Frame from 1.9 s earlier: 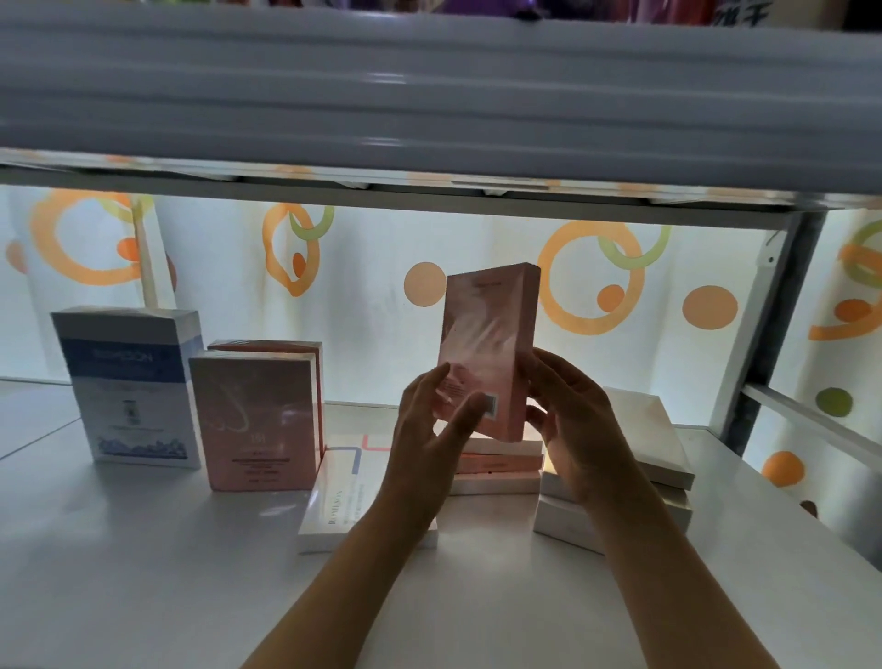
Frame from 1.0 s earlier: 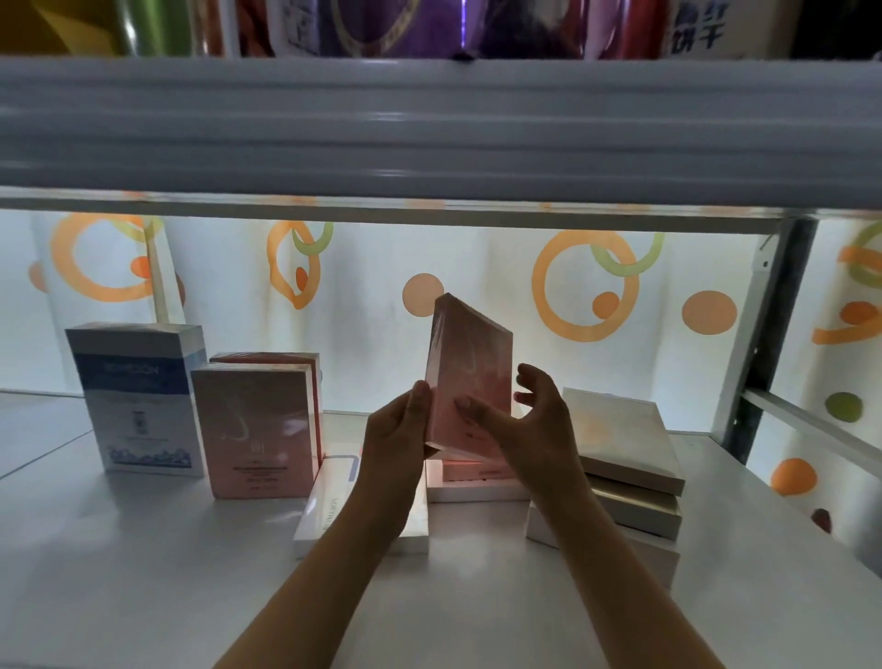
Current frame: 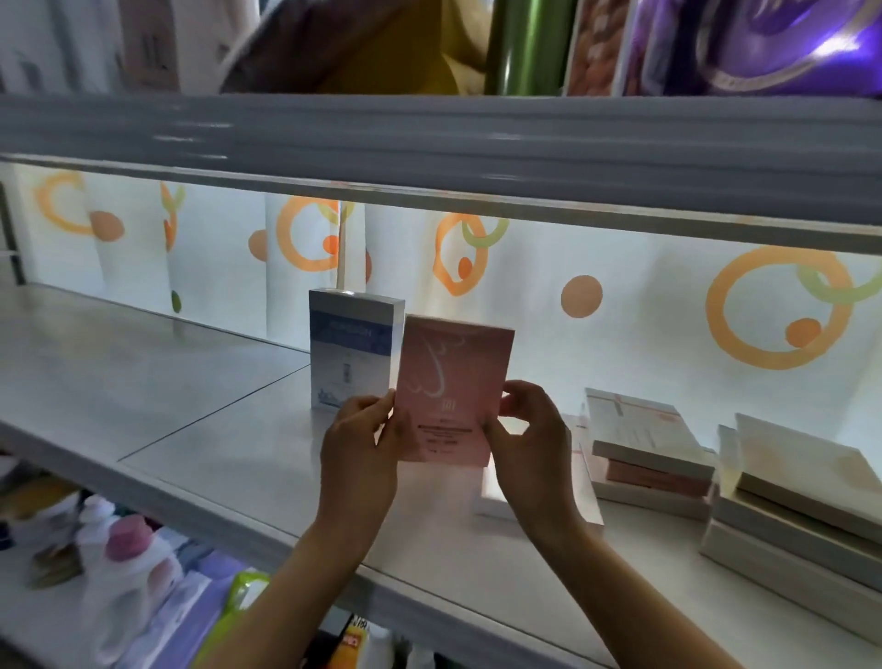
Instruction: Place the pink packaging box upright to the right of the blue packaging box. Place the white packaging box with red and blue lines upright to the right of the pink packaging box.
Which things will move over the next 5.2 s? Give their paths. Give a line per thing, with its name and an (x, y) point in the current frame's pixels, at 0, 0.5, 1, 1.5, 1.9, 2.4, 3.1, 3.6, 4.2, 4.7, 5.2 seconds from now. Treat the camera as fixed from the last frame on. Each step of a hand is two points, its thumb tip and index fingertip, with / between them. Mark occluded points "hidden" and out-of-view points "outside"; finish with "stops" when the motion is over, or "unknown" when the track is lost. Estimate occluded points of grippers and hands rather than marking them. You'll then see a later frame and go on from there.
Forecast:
pink packaging box: (452, 392) (434, 411) stops
white box with red and blue lines: (499, 490) (499, 490) (499, 490) (499, 490) (499, 490) (499, 490) (499, 490) (499, 490) (499, 490) (569, 490) (591, 415)
white box with red and blue lines: (645, 430) (645, 430) (645, 430) (645, 430) (645, 430) (645, 430) (652, 427) (735, 440) (853, 484) stops
pink packaging box: (653, 476) (653, 476) (653, 476) (653, 476) (653, 476) (653, 476) (656, 468) (729, 489) (822, 529) stops
white box with red and blue lines: (648, 498) (648, 498) (648, 498) (648, 498) (648, 498) (648, 498) (644, 491) (699, 511) (723, 526) stops
left hand: (409, 404)/(412, 393) (395, 413)/(399, 406) (410, 411)/(405, 396) (407, 419)/(390, 394) (446, 440)/(438, 414) (597, 406)/(594, 393) (615, 423)/(594, 437) (670, 444)/(646, 456) (617, 452)/(606, 435) (565, 500)/(532, 459) (580, 478)/(553, 411)
right hand: (480, 405)/(492, 390) (468, 428)/(474, 406) (468, 431)/(482, 411) (467, 420)/(493, 400) (496, 420)/(520, 391) (655, 419)/(676, 402) (658, 430)/(693, 439) (714, 451)/(752, 457) (738, 463)/(734, 460) (599, 525)/(621, 531) (643, 464)/(652, 440)

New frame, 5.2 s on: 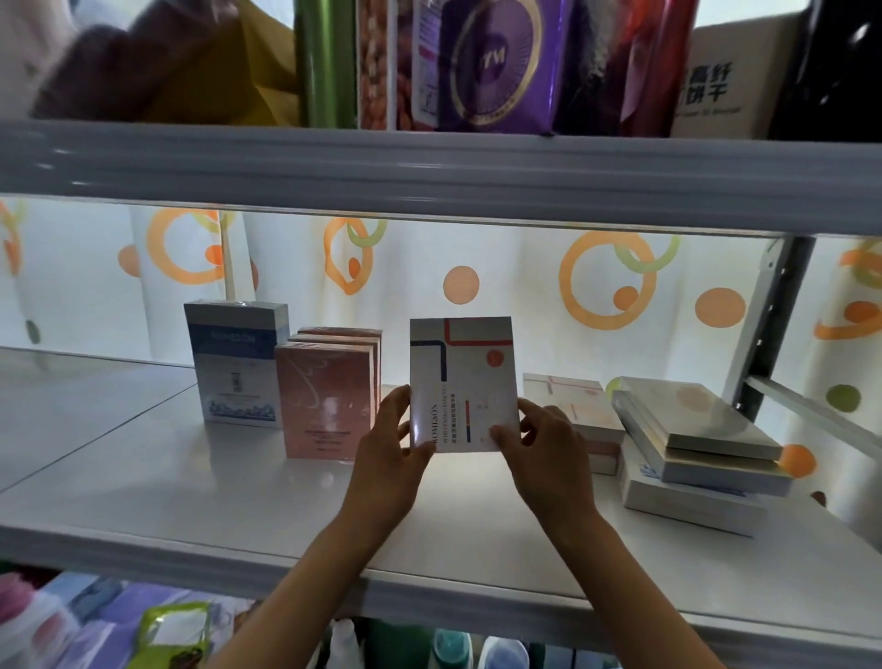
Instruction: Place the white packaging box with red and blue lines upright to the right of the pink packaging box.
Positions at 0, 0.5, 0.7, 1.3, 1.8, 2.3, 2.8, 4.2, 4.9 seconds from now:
white box with red and blue lines: (463, 385) (485, 357) (498, 382) (485, 401) (500, 394) (502, 374) (512, 374) (475, 358) (458, 377)
left hand: (446, 437)/(421, 385) (455, 411)/(440, 385) (450, 382)/(443, 360) (430, 355)/(415, 346) (434, 365)/(437, 348) (458, 388)/(462, 363) (486, 387)/(483, 360) (433, 392)/(438, 368) (422, 392)/(411, 373)
right hand: (497, 418)/(506, 398) (513, 397)/(528, 379) (538, 380)/(575, 364) (543, 387)/(544, 366) (558, 384)/(558, 367) (555, 382)/(564, 364) (524, 388)/(511, 360) (529, 352)/(528, 340) (506, 371)/(510, 339)

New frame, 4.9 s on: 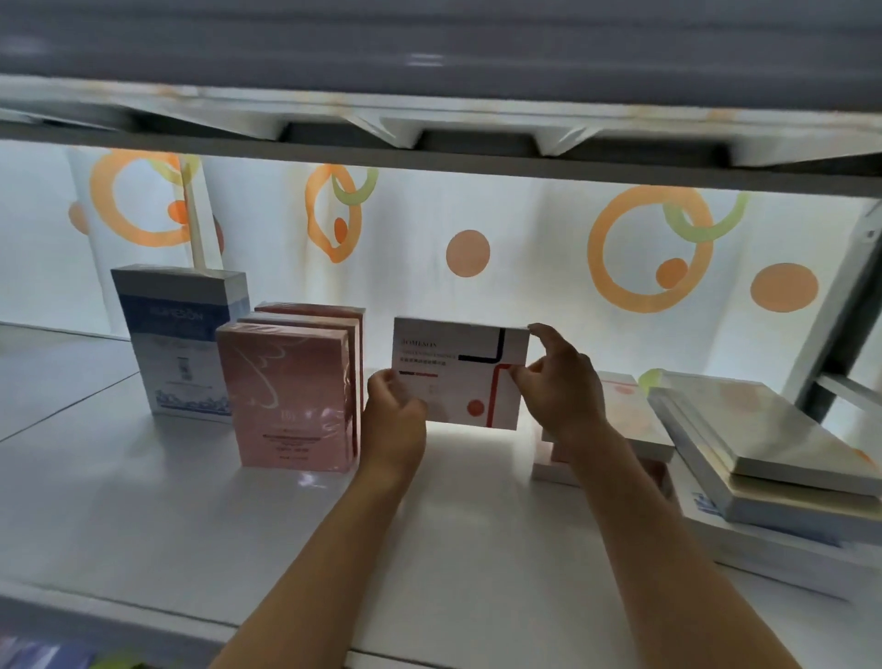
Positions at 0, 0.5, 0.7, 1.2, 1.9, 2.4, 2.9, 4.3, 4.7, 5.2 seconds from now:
white box with red and blue lines: (459, 374) (452, 386) (453, 388) (456, 346) stops
white box with red and blue lines: (627, 414) (627, 414) (627, 414) (627, 414) (701, 396) (731, 352) (627, 378) (540, 428) (500, 443) (500, 439)
left hand: (413, 390)/(401, 365) (424, 432)/(407, 402) (432, 439)/(416, 405) (462, 424)/(472, 400) (566, 393)/(563, 402) (553, 358)/(549, 347) (476, 315)/(479, 306) (384, 329)/(421, 315) (400, 331)/(431, 309) (405, 398)/(382, 366)
right hand: (520, 364)/(527, 324) (505, 378)/(525, 345) (507, 383)/(529, 352) (576, 376)/(599, 354) (620, 400)/(648, 373) (628, 367)/(666, 356) (609, 360)/(617, 324) (433, 473)/(473, 399) (413, 479)/(473, 376) (542, 441)/(532, 403)

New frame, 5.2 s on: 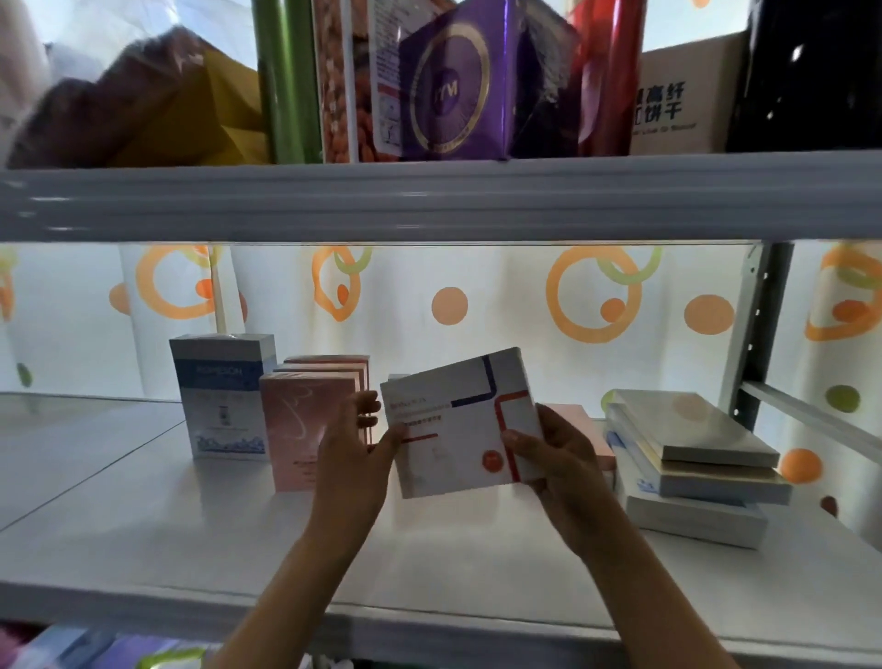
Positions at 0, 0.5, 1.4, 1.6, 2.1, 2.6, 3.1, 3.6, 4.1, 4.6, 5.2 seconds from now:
white box with red and blue lines: (462, 422) (453, 429) (447, 426) (447, 428) (446, 430) (443, 432) (451, 427) stops
pink packaging box: (586, 432) (586, 432) (586, 432) (586, 432) (586, 432) (586, 432) (586, 432) (557, 435) (562, 434) (575, 387) (552, 356)
left hand: (404, 419)/(385, 397) (402, 429)/(395, 407) (417, 462)/(402, 411) (418, 466)/(402, 416) (418, 474)/(403, 424) (421, 473)/(409, 428) (426, 463)/(422, 427) (542, 472)/(546, 451) (550, 469)/(546, 433) (554, 433)/(544, 405) (525, 406)/(518, 384)
right hand: (501, 437)/(495, 413) (493, 436)/(502, 431) (488, 429)/(498, 419) (490, 431)/(501, 421) (490, 433)/(506, 419) (490, 436)/(509, 418) (508, 435)/(524, 410) (579, 446)/(588, 445) (581, 442)/(590, 427) (596, 417)/(615, 398) (576, 414)/(611, 384)

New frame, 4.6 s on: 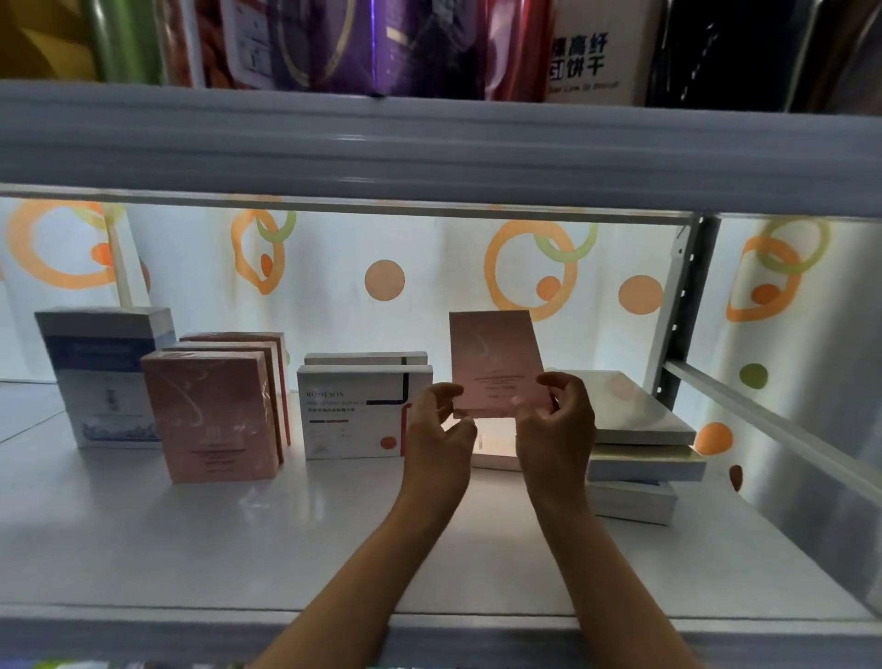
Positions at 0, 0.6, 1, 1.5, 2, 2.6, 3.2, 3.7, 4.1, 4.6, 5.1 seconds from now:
pink packaging box: (498, 364) (470, 331) (436, 332) (348, 355) (355, 374) (299, 383) (230, 413) (231, 435) (236, 427) (236, 428) (217, 436)
left hand: (475, 412)/(464, 383) (441, 385)/(437, 361) (379, 374)/(389, 355) (288, 404)/(311, 392) (249, 436)/(283, 414) (195, 418)/(226, 392) (138, 465)/(128, 418) (125, 455)/(140, 423) (147, 445)/(146, 417) (158, 454)/(140, 423) (177, 451)/(164, 408)
right hand: (519, 394)/(539, 375) (492, 393)/(529, 361) (426, 403)/(478, 360) (307, 417)/(361, 363) (388, 401)/(321, 383) (310, 406)/(265, 395) (189, 465)/(249, 393) (214, 467)/(232, 436) (213, 460)/(242, 429) (215, 460)/(238, 438) (299, 456)/(324, 418)

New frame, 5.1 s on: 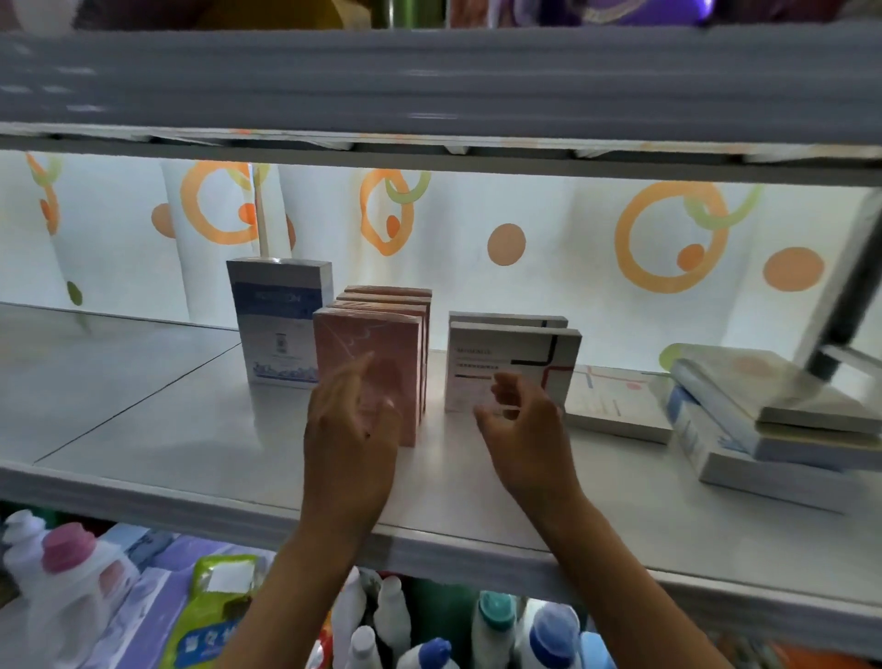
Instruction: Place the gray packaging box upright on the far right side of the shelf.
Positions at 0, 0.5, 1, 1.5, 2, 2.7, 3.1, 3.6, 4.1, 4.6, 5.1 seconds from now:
gray Kangaroo Mommy box: (779, 386) (779, 386) (788, 384) (792, 390) (800, 395) (822, 337) (822, 338) (837, 345) outside outside outside
left hand: (388, 388)/(375, 349) (718, 413)/(729, 382) (795, 401)/(747, 392) (814, 444)/(773, 420) (825, 439)/(758, 397) (765, 395)/(765, 383) (760, 392)/(759, 382) (773, 394)/(777, 387) (852, 426)/(843, 411) outside outside
right hand: (472, 406)/(491, 373) (795, 392)/(812, 372) (851, 398)/(877, 403) (874, 406)/(879, 422) outside/(857, 432) (869, 407)/outside (862, 408)/outside (863, 409)/outside outside outside outside

